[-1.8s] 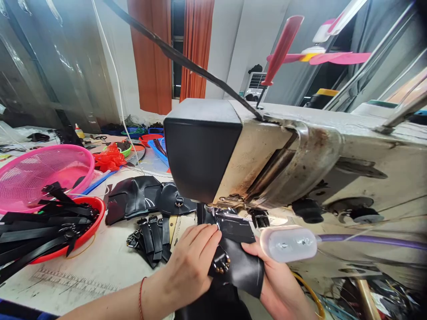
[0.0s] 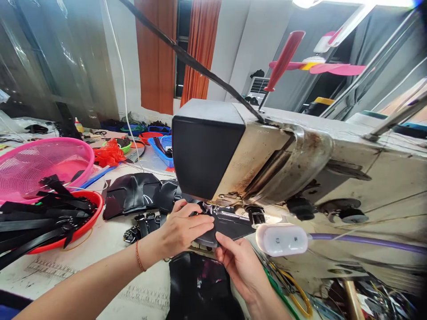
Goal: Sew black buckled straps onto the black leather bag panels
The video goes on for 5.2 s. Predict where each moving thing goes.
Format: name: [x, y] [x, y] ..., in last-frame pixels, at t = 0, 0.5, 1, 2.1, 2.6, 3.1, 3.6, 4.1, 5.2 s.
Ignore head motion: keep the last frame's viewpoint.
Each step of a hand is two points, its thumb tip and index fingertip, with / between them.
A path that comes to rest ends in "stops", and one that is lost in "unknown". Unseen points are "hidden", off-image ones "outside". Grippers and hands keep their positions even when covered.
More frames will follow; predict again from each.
black leather bag panel: [217, 228] [211, 219] [208, 213] [151, 184] [148, 176] [173, 196] stops
black leather bag panel: [202, 286] [202, 286] [202, 286] [202, 286] [202, 286] [202, 286] [198, 305] [208, 287] [223, 260]
left hand: [203, 227]/[213, 226] [201, 232]/[206, 232] [205, 216]/[209, 216] [140, 184]/[139, 184] [137, 178]/[139, 173] [174, 227]/[173, 223] [194, 260]/[188, 250] [210, 235]/[209, 226] [214, 218]/[214, 213]
right hand: [215, 232]/[217, 241] [212, 225]/[212, 239] [215, 223]/[213, 228] unknown

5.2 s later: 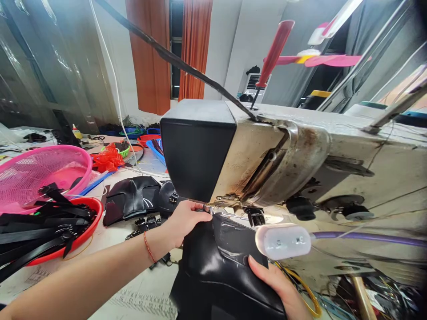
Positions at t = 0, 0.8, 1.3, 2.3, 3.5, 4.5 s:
black leather bag panel: [223, 265] [221, 260] [221, 249] [222, 245] [215, 231] [220, 236]
black buckled strap: hidden hidden hidden [163, 237] [163, 235] [197, 211]
left hand: [215, 219]/[215, 214] [214, 221]/[205, 207] [211, 220]/[206, 206] [241, 305]/[220, 231] [157, 226]/[165, 226] [209, 216]/[206, 220]
right hand: [245, 252]/[235, 253] [245, 249]/[240, 241] [242, 233]/[230, 230] [230, 241]/[227, 240] [276, 224]/[281, 227] [220, 239]/[228, 267]

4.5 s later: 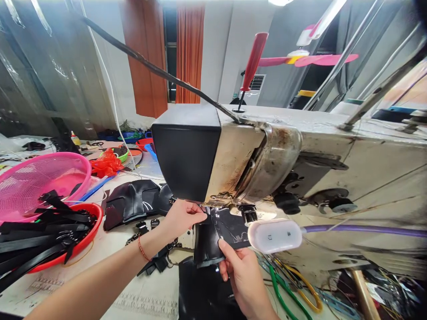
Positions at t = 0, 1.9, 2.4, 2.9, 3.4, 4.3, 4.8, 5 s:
black leather bag panel: [219, 235] [217, 226] [213, 226] [210, 220] [208, 215] [193, 213] stops
left hand: [207, 216]/[204, 220] [201, 202]/[202, 202] [198, 235]/[205, 233] [199, 228]/[206, 226] [199, 221]/[207, 222] [203, 221]/[208, 216] [198, 219]/[201, 217] [180, 197]/[175, 193]
right hand: [218, 238]/[227, 265] [210, 230]/[208, 245] [208, 230]/[207, 253] [209, 222]/[210, 240] [211, 217]/[213, 232] [240, 226]/[244, 228] [245, 231]/[246, 227] [208, 240]/[210, 233]

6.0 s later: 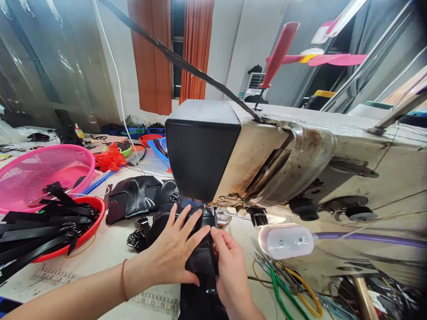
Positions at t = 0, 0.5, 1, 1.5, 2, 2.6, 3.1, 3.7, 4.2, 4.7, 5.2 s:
black leather bag panel: [190, 238] [193, 235] [197, 236] [200, 264] [215, 265] [223, 272] [228, 261] [228, 247] [223, 240] [217, 235] [219, 227]
black buckled strap: hidden hidden hidden [191, 271] [220, 267] [223, 274] [212, 281] [218, 253] [213, 244] [209, 231] [204, 218]
left hand: [195, 286]/[209, 227] [191, 270]/[209, 226] [200, 269]/[209, 218] [216, 257]/[213, 220] [217, 227]/[218, 209] [230, 303]/[223, 261] [203, 281]/[218, 253] [206, 249]/[219, 233] [208, 230]/[219, 225] [204, 228]/[215, 225] [208, 236]/[218, 230]
right hand: [213, 226]/[207, 232] [212, 221]/[208, 224] [215, 225]/[207, 222] [217, 243]/[216, 234] [235, 242]/[228, 229] [237, 262]/[228, 261] [238, 255]/[231, 250] [237, 232]/[235, 225] [238, 229]/[237, 215] unknown

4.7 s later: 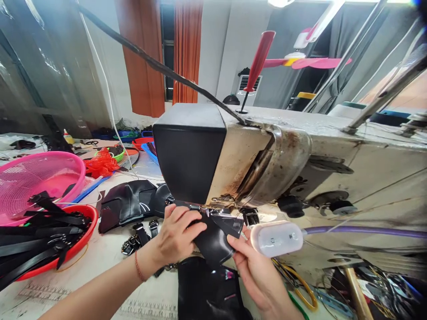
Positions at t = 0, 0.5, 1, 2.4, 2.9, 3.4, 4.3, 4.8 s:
black leather bag panel: [212, 236] [214, 229] [210, 223] [176, 181] [159, 178] [180, 197] [168, 201] [168, 201]
black leather bag panel: [210, 292] [210, 292] [210, 292] [210, 292] [210, 292] [210, 295] [209, 300] [222, 269]
black buckled strap: [204, 234] [199, 221] [194, 210] hidden hidden hidden [171, 199] [171, 199]
left hand: [199, 231]/[210, 227] [204, 238]/[214, 232] [200, 238]/[202, 240] [169, 180]/[170, 181] [134, 185]/[135, 180] [161, 202]/[173, 198] [202, 261]/[203, 244] [212, 224]/[203, 211]

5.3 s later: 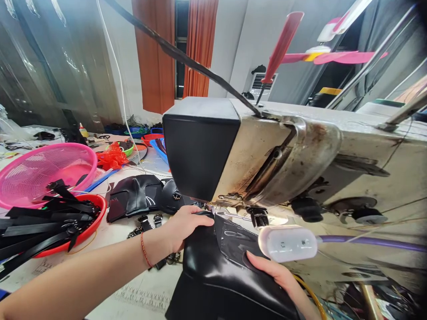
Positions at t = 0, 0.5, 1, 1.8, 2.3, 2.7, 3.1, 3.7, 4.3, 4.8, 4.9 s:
black leather bag panel: [227, 267] [231, 264] [233, 260] [226, 248] [223, 244] [224, 240] [222, 235] [220, 233] stops
black buckled strap: [157, 221] [157, 221] [157, 221] [157, 221] [157, 221] [157, 221] [157, 221] [157, 221] [156, 233] [165, 224] [177, 213]
left hand: [217, 224]/[213, 219] [220, 219]/[215, 212] [219, 225]/[212, 210] [216, 222]/[209, 204] [214, 219]/[214, 204] [234, 291]/[221, 234] [215, 268]/[219, 233] [200, 259]/[219, 229] [152, 219]/[160, 224] [168, 222]/[169, 223] [176, 209]/[179, 211]
right hand: [246, 249]/[239, 245] [248, 242]/[241, 237] [253, 239]/[243, 239] [243, 238]/[240, 235] [236, 235]/[235, 229] [227, 234]/[231, 232] [218, 239]/[218, 254] [253, 225]/[257, 226] [233, 248]/[215, 268] [211, 236]/[214, 244] [212, 237]/[212, 240]

